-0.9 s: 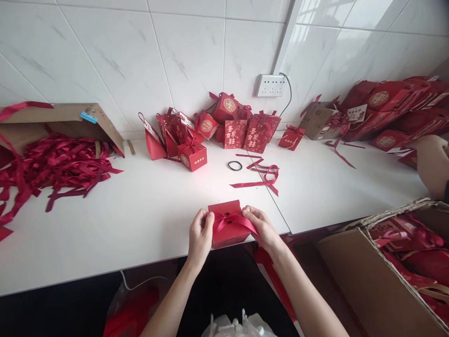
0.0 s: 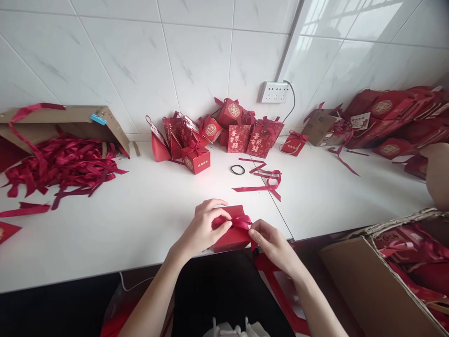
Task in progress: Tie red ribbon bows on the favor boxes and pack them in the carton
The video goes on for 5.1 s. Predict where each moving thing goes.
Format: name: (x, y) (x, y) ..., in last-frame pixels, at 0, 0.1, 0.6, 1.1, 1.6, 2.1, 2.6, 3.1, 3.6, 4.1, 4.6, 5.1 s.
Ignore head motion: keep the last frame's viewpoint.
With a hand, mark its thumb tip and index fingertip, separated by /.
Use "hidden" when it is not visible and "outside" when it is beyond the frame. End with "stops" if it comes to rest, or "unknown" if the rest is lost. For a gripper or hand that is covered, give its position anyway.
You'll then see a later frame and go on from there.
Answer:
red favor box with satin bow and cord handle: (230, 228) (230, 228) (230, 228) (229, 226) (233, 223) (231, 223) (232, 226) (232, 226) (232, 227) (237, 224) (269, 229) (276, 229)
left hand: (228, 222)/(230, 223) (229, 221)/(231, 224) (230, 219)/(232, 225) (227, 217)/(232, 221) (234, 222)/(232, 224) (233, 221)/(231, 223) (234, 220)/(232, 222) (217, 208)/(204, 224) (217, 214)/(211, 229) (236, 240)/(245, 240) (276, 270)/(285, 284) (253, 225)/(260, 225)
right hand: (249, 227)/(253, 238) (247, 228)/(252, 236) (253, 236)/(263, 259) (229, 253)/(231, 245) (213, 240)/(210, 244) (223, 249)/(222, 243) (253, 230)/(262, 249) (258, 210)/(263, 228) (250, 216)/(255, 226) (238, 245)/(255, 201) (264, 252)/(309, 213) (270, 250)/(312, 212)

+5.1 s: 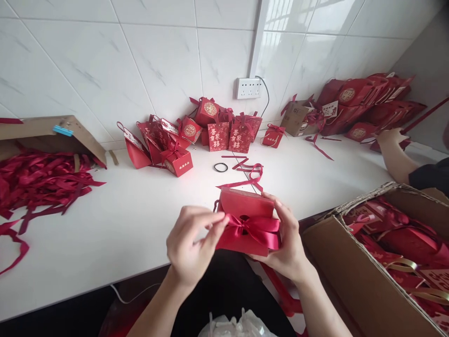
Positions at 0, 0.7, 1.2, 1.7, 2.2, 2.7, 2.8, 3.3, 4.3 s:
red favor box with satin bow and cord handle: (245, 222) (308, 219) (360, 239) (366, 236) (383, 243) (395, 257) (403, 258) (439, 278) outside
left hand: (223, 222)/(227, 221) (266, 214)/(269, 214) (269, 216)/(271, 217) outside (359, 220)/(344, 203) (386, 242)/(388, 243) (416, 279)/(438, 285) outside outside/(421, 296)
right hand: (245, 243)/(274, 201) (344, 221)/(318, 217) (384, 241)/(369, 240) (400, 241)/(364, 232) (365, 263)/(436, 240) (362, 274)/(432, 249) (369, 277)/outside (396, 296)/outside outside

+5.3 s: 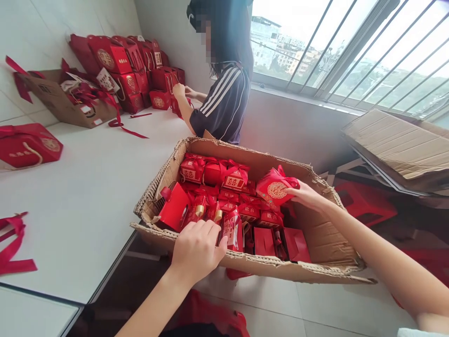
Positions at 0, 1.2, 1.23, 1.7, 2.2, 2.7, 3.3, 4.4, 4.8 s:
red favor box with satin bow and cord handle: (276, 187) (256, 186) (255, 185) hidden hidden hidden hidden hidden hidden
left hand: (222, 235)/(218, 236) (227, 235)/(220, 237) (228, 236)/(220, 237) (155, 280)/(163, 270) unknown
right hand: (283, 189)/(283, 182) (258, 186)/(262, 174) (257, 187)/(260, 175) unknown

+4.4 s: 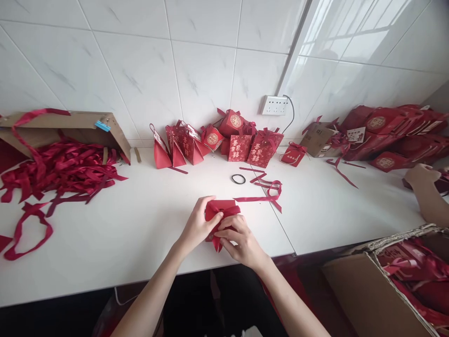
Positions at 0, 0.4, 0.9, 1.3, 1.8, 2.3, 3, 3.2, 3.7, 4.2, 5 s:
red cube favor box with ribbon and gold lettering: (222, 221) (222, 220) (225, 221) (230, 224) (241, 224) (245, 225) stops
left hand: (218, 211)/(216, 200) (218, 213)/(221, 213) (221, 212)/(219, 217) (227, 214)/(229, 214) (238, 216)/(242, 218) (241, 216)/(244, 218) (243, 218)/(246, 220) (244, 218)/(246, 220) (244, 217)/(245, 220) (244, 216)/(244, 214) (240, 210)/(234, 210)
right hand: (220, 236)/(215, 236) (230, 239)/(228, 254) (233, 232)/(237, 249) (250, 228)/(256, 246) (261, 233)/(271, 249) (241, 241)/(239, 257) (237, 245)/(241, 262) (237, 251)/(240, 269) (265, 237)/(261, 254) (280, 230)/(277, 242) (256, 208)/(258, 216)

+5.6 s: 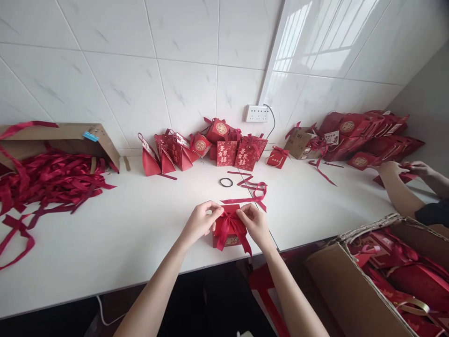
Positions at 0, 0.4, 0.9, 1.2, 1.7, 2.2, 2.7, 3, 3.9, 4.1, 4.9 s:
red cube favor box with ribbon and gold lettering: (229, 227) (229, 223) (229, 225) (229, 224) (230, 226) (230, 225) (221, 231) (219, 234) (223, 232) (218, 231) (219, 229)
left hand: (224, 207)/(222, 211) (216, 211)/(220, 210) (213, 214)/(216, 215) (216, 212)/(216, 213) (217, 213)/(217, 212) (221, 230)/(212, 240) (164, 204)/(166, 205) (185, 178)/(193, 181) (224, 223)/(215, 219) (219, 226)/(213, 219) (213, 220)/(217, 221)
right hand: (237, 207)/(240, 214) (237, 207)/(239, 214) (238, 208)/(239, 215) (238, 208)/(240, 215) (244, 211)/(246, 212) (237, 237)/(241, 252) (296, 204)/(294, 218) (272, 180)/(259, 180) (230, 205)/(226, 211) (224, 213)/(217, 219) (220, 219)/(222, 225)

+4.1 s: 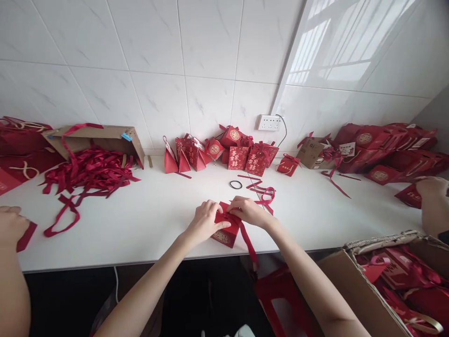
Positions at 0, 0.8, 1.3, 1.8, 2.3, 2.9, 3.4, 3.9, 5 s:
left hand: (227, 222)/(222, 214) (221, 215)/(226, 217) (223, 214)/(224, 216) (220, 211)/(222, 216) (220, 211)/(223, 215) (227, 221)/(234, 217) (199, 187)/(198, 194) (196, 201)/(187, 215) (194, 168)/(193, 176)
right hand: (232, 210)/(225, 215) (228, 215)/(230, 221) (230, 215)/(230, 216) (232, 216)/(231, 215) (247, 204)/(247, 210) (263, 189)/(263, 193) (270, 186)/(269, 189) (285, 180)/(285, 188) (253, 179)/(251, 183)

